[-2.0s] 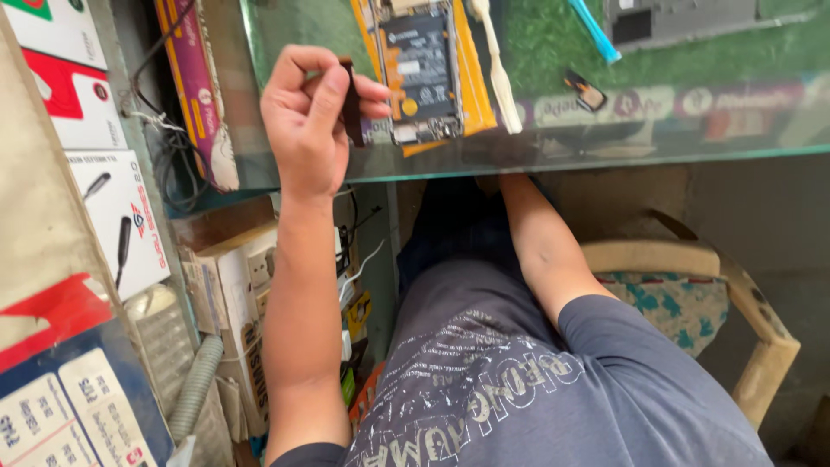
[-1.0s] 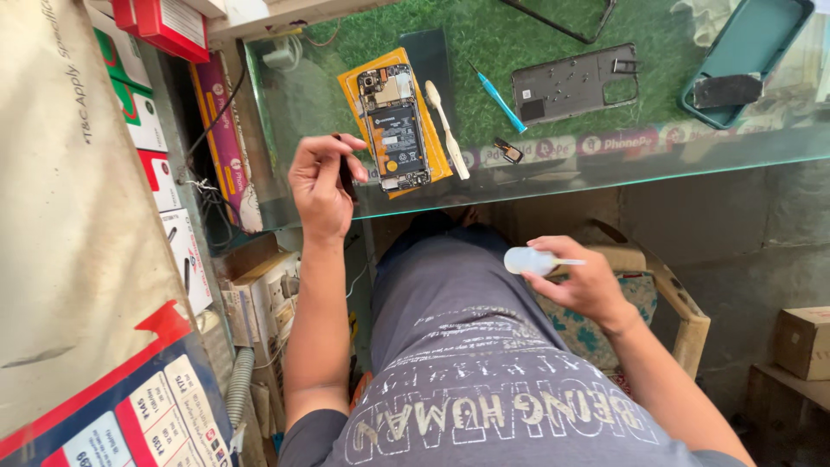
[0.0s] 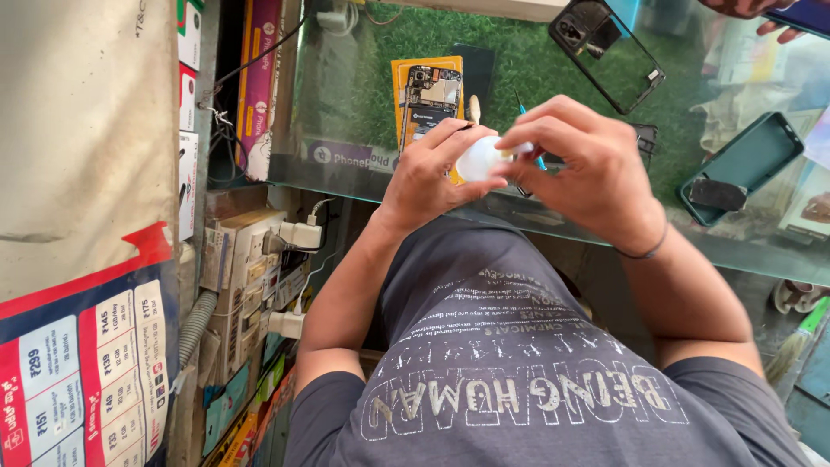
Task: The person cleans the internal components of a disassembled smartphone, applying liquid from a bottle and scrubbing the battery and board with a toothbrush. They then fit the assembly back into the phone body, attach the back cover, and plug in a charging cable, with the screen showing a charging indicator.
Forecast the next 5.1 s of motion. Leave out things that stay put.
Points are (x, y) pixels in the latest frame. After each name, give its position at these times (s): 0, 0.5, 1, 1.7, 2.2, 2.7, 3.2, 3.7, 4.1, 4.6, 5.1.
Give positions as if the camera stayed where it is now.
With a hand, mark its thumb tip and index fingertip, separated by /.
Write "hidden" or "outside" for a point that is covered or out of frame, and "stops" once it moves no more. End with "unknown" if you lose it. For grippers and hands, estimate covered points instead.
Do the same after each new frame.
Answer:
black flex ribbon cable: (464, 127) (450, 127) (434, 125) (446, 128) (452, 156) (459, 182) (464, 207) (472, 211) stops
white squeeze bottle with yellow needle tip: (482, 160) (474, 153) (465, 150) (474, 156) (574, 125) (574, 127) (617, 107) (629, 94) (634, 93) (636, 86) (624, 95)
white toothbrush: (473, 119) (473, 119) (473, 119) (473, 119) (473, 119) (484, 119) (500, 180) (507, 185) stops
left hand: (497, 183)/(488, 131) (494, 167)/(477, 127) (487, 168)/(462, 125) (492, 177)/(476, 127) (480, 159)/(457, 117) (484, 135)/(479, 135) (502, 163)/(507, 171) (509, 169)/(513, 182) stops
right hand: (497, 171)/(505, 142) (564, 126)/(569, 119) (551, 90)/(551, 83) (488, 184)/(492, 115) (550, 147)/(579, 96) (559, 141)/(583, 98) (626, 129)/(611, 91) (645, 114)/(619, 91) (646, 117)/(620, 94) (652, 111)/(627, 87) (632, 121)/(612, 85)

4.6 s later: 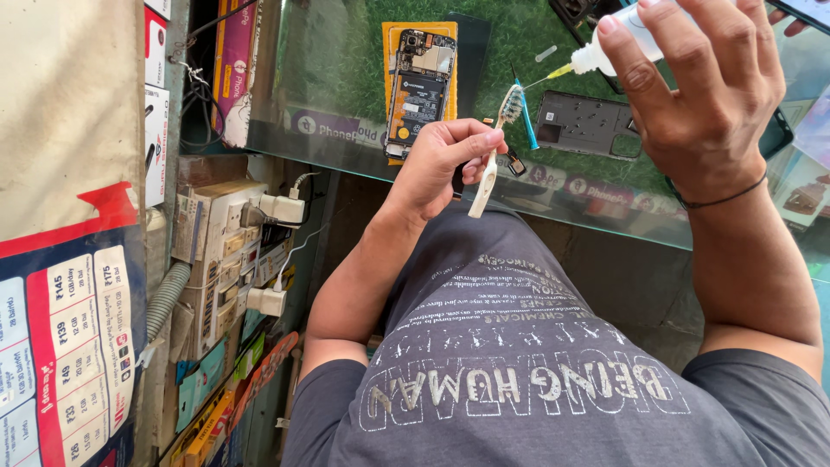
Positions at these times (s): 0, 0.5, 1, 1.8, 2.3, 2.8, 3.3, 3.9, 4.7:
black flex ribbon cable: (458, 180) (457, 179) (419, 177) (446, 153) (467, 135) hidden hidden hidden hidden
white squeeze bottle with yellow needle tip: (633, 35) (619, 48) (504, 28) (494, 28) stops
white toothbrush: (493, 153) (491, 151) (442, 143) (476, 155) (547, 134) (511, 145) (524, 150) (512, 138) (534, 140)
left hand: (497, 134)/(500, 150) (492, 134)/(499, 148) (438, 124)/(446, 136) (476, 142)/(479, 148) (468, 145)/(469, 111) (480, 150)/(497, 148) (480, 149)/(503, 144) (484, 145)/(506, 141) (486, 146)/(510, 138)
right hand: (642, 71)/(620, 43) (620, 83)/(604, 41) (486, 47)/(517, 3) (485, 142)/(476, 132) (561, 124)/(555, 121) (505, 145)/(511, 132) (512, 143)/(519, 131) (521, 139)/(528, 125) (524, 137)/(536, 124)

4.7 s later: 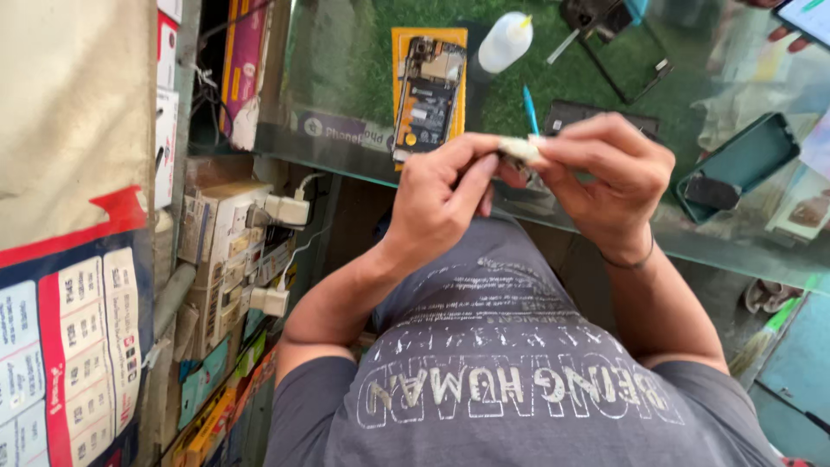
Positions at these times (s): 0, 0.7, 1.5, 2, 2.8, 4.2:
black flex ribbon cable: hidden hidden hidden (486, 138) (464, 155) (478, 173)
white toothbrush: (537, 154) (531, 148) (519, 146) (600, 139) (551, 165) (508, 161)
left hand: (490, 158)/(513, 151) (487, 156)/(510, 146) (484, 148)/(506, 143) (476, 142)/(501, 129) (421, 139)/(431, 123) (472, 166)/(481, 149)
right hand: (528, 150)/(539, 138) (523, 145)/(535, 130) (522, 144)/(531, 130) (609, 137)/(607, 130) (495, 175)/(503, 168) (500, 156)/(516, 149)

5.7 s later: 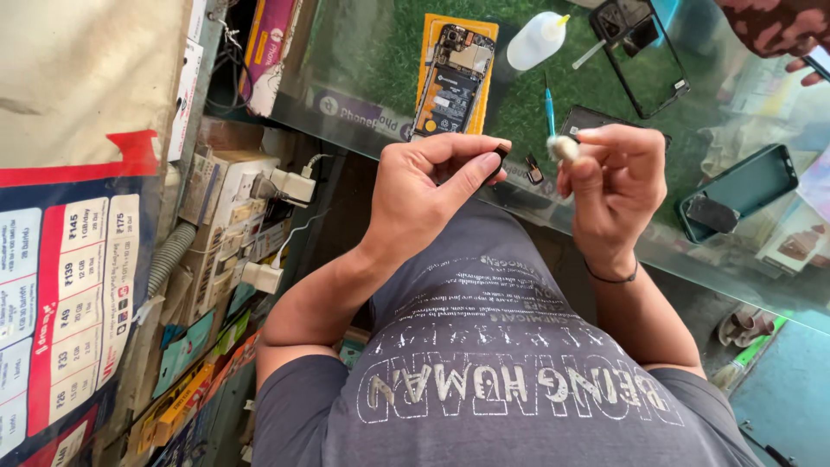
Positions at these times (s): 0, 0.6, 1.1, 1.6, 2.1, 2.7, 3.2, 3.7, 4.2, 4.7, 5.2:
white toothbrush: (567, 156) (508, 151) (513, 154) (514, 154) (522, 156) (526, 143) (511, 137) (496, 141) (523, 141) (509, 123) (497, 147)
right hand: (580, 159)/(591, 144) (522, 152)/(515, 139) (521, 153)/(515, 141) (525, 152)/(518, 140) (537, 157)/(537, 140) (529, 144)/(524, 131) (529, 144)/(520, 131) (525, 150)/(513, 138) (529, 141)/(521, 128) (525, 136)/(517, 121) (524, 149)/(511, 137)

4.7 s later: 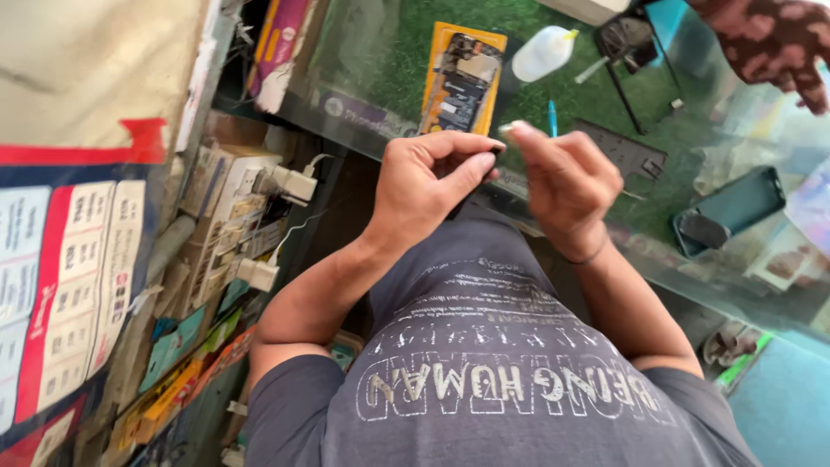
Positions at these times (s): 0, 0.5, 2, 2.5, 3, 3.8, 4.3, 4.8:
black flex ribbon cable: (494, 156) hidden (486, 164) (474, 175) (477, 174) (490, 187) (495, 181) (492, 178)
white toothbrush: (515, 131) (502, 154) (548, 152) (498, 183) (556, 166) (570, 164) (550, 155) (521, 170)
left hand: (490, 159)/(500, 141) (490, 165)/(499, 154) (481, 156)/(491, 141) (481, 145)/(482, 141) (440, 174)/(438, 170) (441, 184)/(446, 186) (488, 199)/(504, 165) (490, 186)/(499, 167)
right hand: (530, 145)/(523, 130) (528, 158)/(517, 145) (554, 148)/(547, 125) (461, 203)/(473, 195) (513, 176)/(518, 169) (524, 170)/(529, 169) (526, 164)/(520, 162) (525, 166)/(513, 143)

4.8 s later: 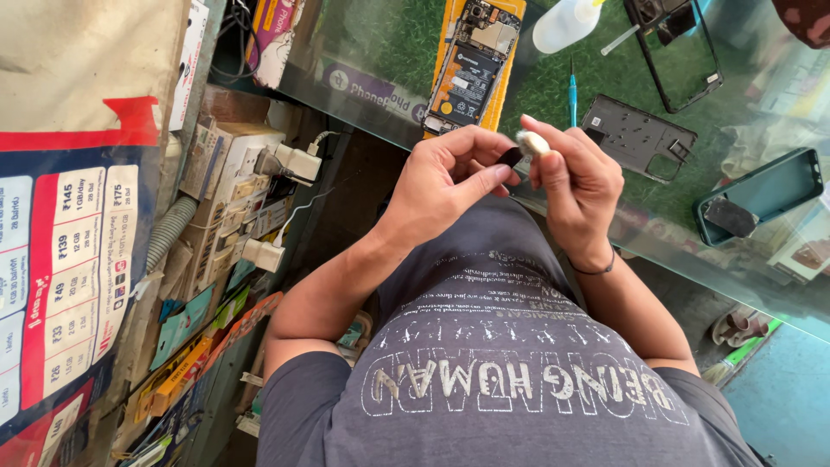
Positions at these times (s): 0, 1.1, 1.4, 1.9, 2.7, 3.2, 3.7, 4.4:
black flex ribbon cable: (507, 160) (476, 209) (475, 212) (484, 175) (471, 131) (481, 141) (448, 131) (463, 105)
white toothbrush: (538, 152) (516, 151) (517, 150) (572, 150) (588, 134) (531, 170) (598, 80) (517, 59)
left hand: (504, 169)/(515, 148) (504, 163)/(517, 146) (508, 165)/(520, 147) (495, 140)/(501, 121) (489, 144)/(497, 137) (504, 164)/(505, 158) (461, 147)/(466, 136) (451, 119)/(467, 90)
right hand: (543, 148)/(531, 122) (532, 153)/(526, 139) (533, 149)/(529, 133) (549, 169)/(550, 141) (549, 145)/(548, 127) (533, 182)/(562, 174) (592, 86)/(602, 84) (531, 67)/(519, 51)

